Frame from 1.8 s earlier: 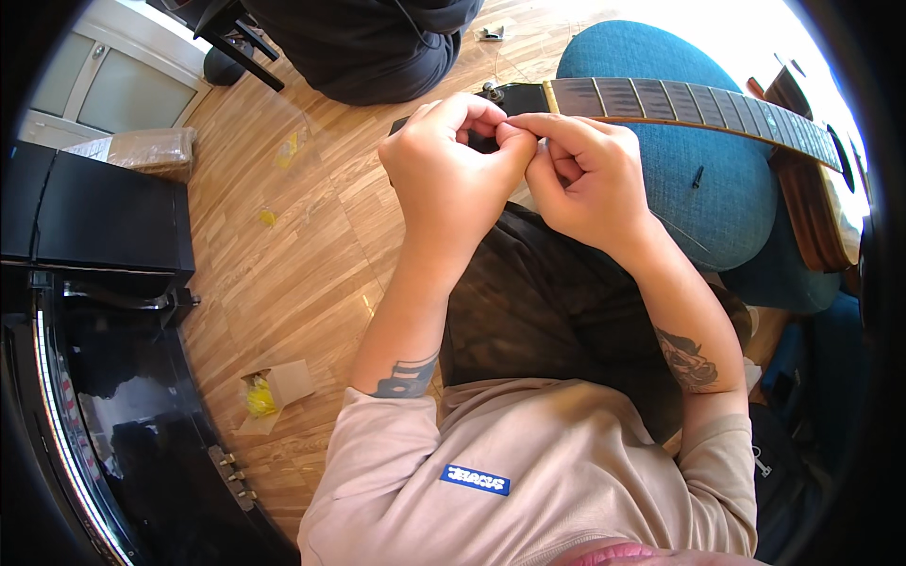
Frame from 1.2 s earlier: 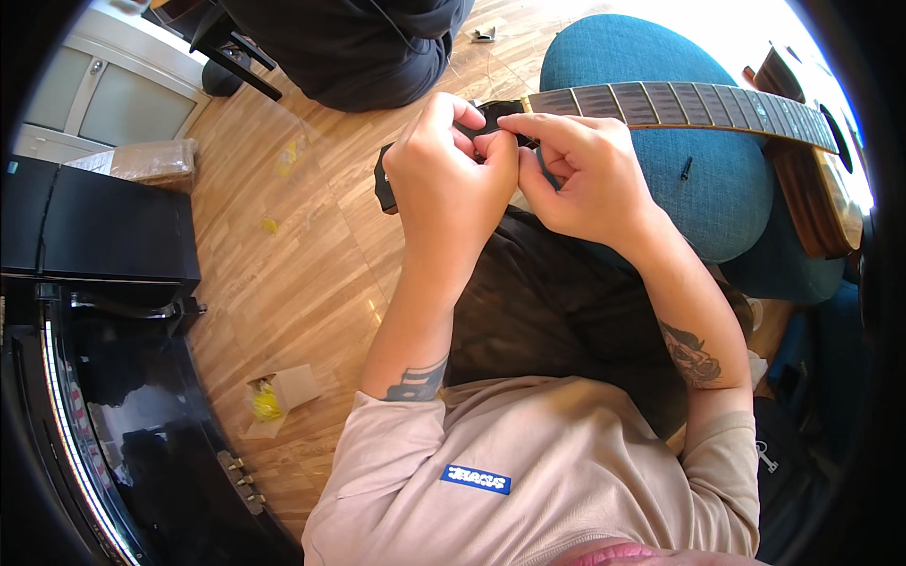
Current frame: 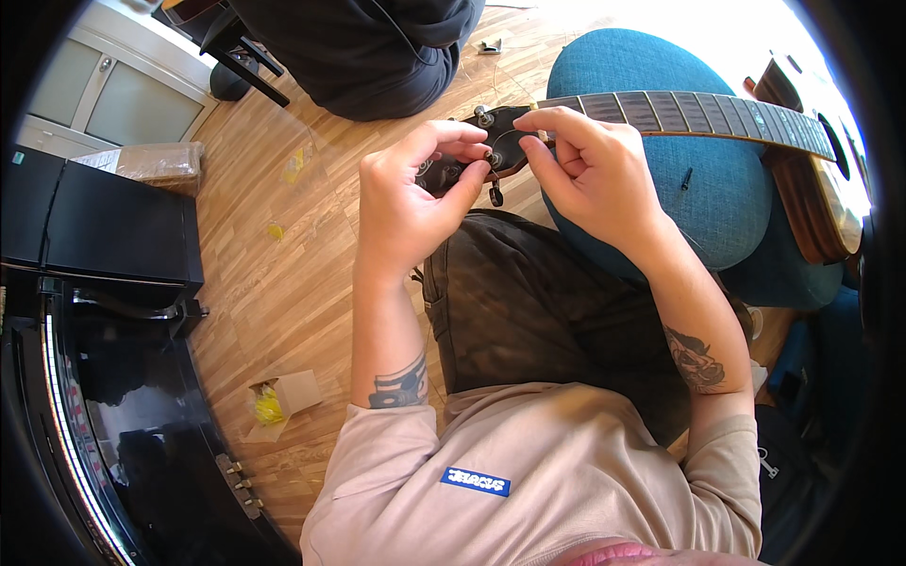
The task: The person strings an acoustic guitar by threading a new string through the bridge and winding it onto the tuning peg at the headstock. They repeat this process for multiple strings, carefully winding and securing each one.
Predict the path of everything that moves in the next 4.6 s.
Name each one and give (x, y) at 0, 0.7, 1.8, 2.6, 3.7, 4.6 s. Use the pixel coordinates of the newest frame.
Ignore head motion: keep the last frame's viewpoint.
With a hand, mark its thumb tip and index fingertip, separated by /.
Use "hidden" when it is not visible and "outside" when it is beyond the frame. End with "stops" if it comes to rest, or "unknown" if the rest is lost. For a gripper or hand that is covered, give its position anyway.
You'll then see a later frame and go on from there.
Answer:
thin metal guitar string: (507, 136) (520, 141) (491, 160) (496, 157) (502, 153) (495, 157)
left hand: (478, 163)/(480, 136) (478, 177)/(472, 159) (480, 156)/(475, 162) (476, 154)/(473, 159) (484, 164)/(484, 152) (478, 163)/(485, 150)
right hand: (529, 147)/(525, 128) (548, 146)/(550, 137) (508, 169)/(508, 155) (517, 163)/(512, 155) (519, 154)/(521, 151) (512, 160)/(513, 157)

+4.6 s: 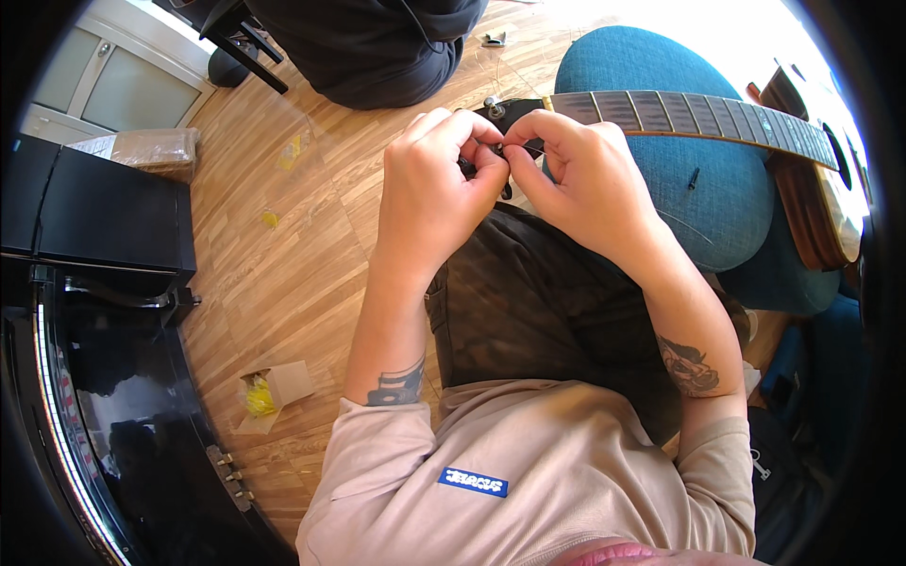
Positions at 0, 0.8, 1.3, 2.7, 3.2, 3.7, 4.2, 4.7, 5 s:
thin metal guitar string: (503, 147) (506, 149) (505, 149) (520, 140) (520, 131) (520, 140) (519, 160) (598, 147) (598, 147)
left hand: (485, 152)/(492, 140) (479, 148)/(484, 142) (475, 159)/(484, 152) (476, 159)/(485, 151) (475, 157)/(486, 147) (477, 159)/(489, 143) (502, 154)/(505, 140) (541, 170)/(556, 149) (668, 219)/(685, 196)
right hand: (521, 151)/(521, 148) (527, 145)/(517, 146) (528, 142)/(519, 142) (541, 136)/(545, 133) (542, 127)/(545, 126) (537, 150)/(539, 136) (566, 174)/(580, 160) (699, 206)/(711, 183) (716, 235)/(730, 218)

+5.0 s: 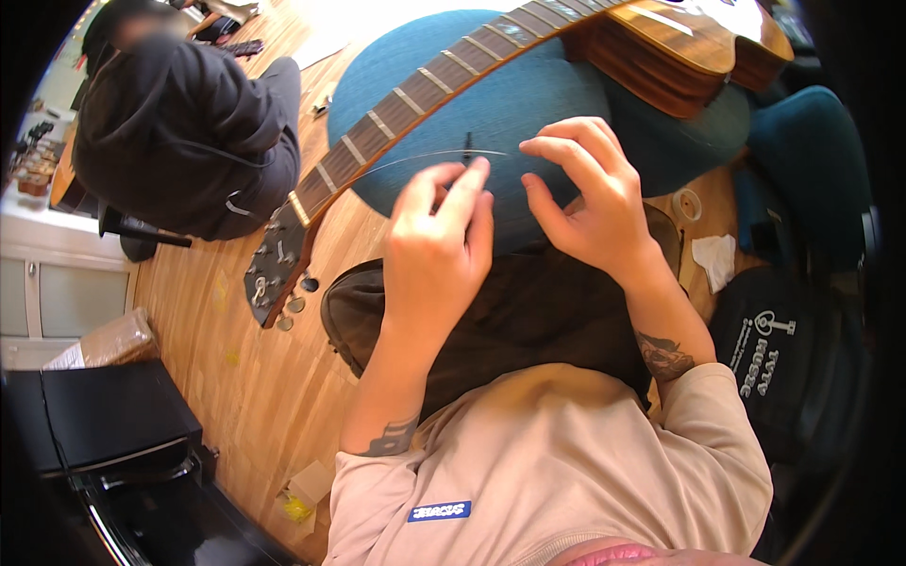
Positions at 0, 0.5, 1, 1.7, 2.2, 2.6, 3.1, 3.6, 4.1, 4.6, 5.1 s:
black bridge pin: (467, 146) (565, 171) (636, 197) (729, 221) (678, 214) (708, 203) (752, 180) (768, 65) outside outside outside
thin metal guitar string: (425, 156) (425, 156) (584, 214) (633, 150) (609, 62) (618, 215) (636, 175) outside outside outside outside
left hand: (477, 197)/(477, 167) (536, 212)/(536, 201) (599, 251)/(601, 226) (691, 98)/(681, 78) outside (662, 177)/(658, 172) (688, 198)/(689, 176) outside outside stops
right hand: (537, 175)/(532, 152) (564, 200)/(570, 172) (626, 205)/(632, 201) (723, 218)/(718, 212) (675, 216)/(672, 211) (703, 204)/(697, 199) (737, 180)/(731, 171) (758, 71)/(758, 56) outside outside outside

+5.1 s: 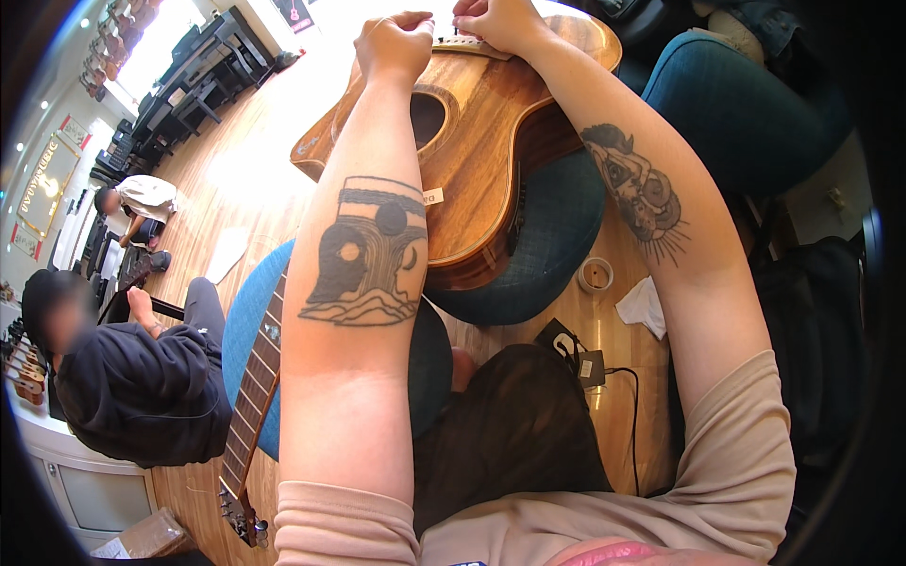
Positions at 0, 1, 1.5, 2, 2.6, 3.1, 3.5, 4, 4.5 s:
left hand: (429, 23)/(426, 16) (446, 15)/(447, 3) (439, 18)/(441, 5) (437, 20)/(438, 6) (423, 27)/(427, 14) (426, 24)/(427, 17) (427, 25)/(428, 18) (430, 27)/(429, 19) (440, 22)/(436, 22)

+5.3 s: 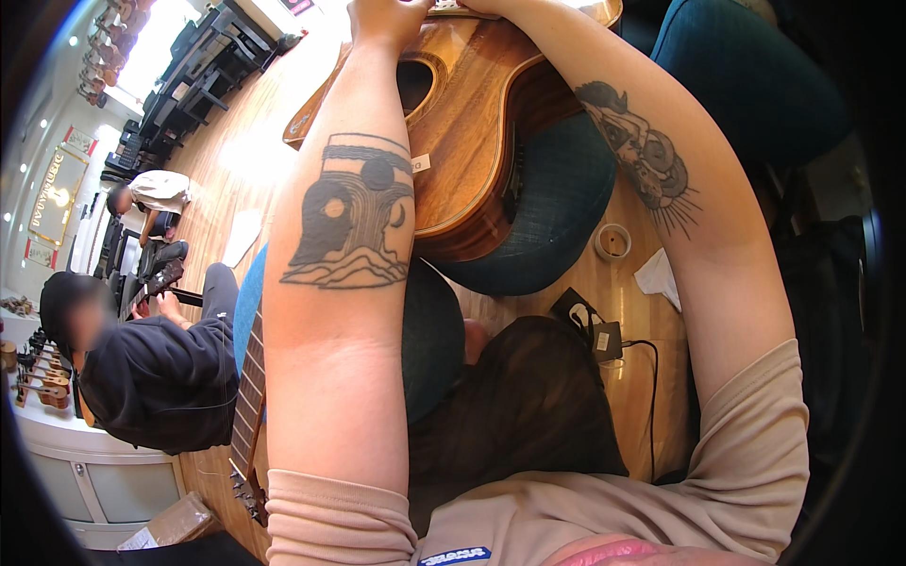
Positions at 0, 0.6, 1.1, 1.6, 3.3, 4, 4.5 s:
left hand: outside outside outside outside (427, 2)/(409, 3) (411, 1)/(398, 3) (412, 3)/(405, 7)

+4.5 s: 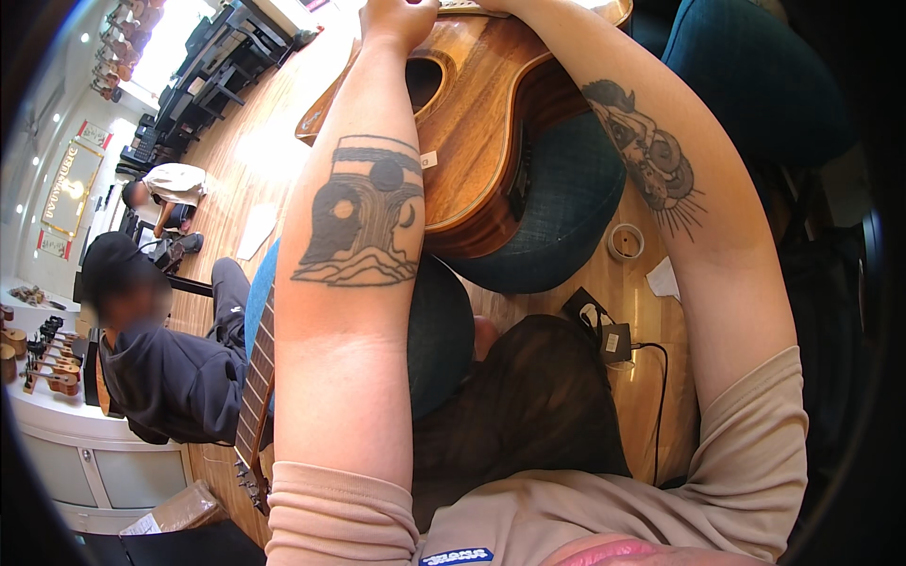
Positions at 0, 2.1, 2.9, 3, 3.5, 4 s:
black bridge pin: hidden hidden (310, 409) (307, 393) (313, 379) (285, 421)
left hand: outside/(418, 2) (352, 34)/(378, 19) (321, 430)/(314, 411) (331, 450)/(322, 435) (320, 492)/(308, 484) (271, 475)/(256, 464)
right hand: outside outside (342, 377)/(330, 375) (346, 372)/(338, 372) (348, 366)/(334, 368) (287, 461)/(269, 464)

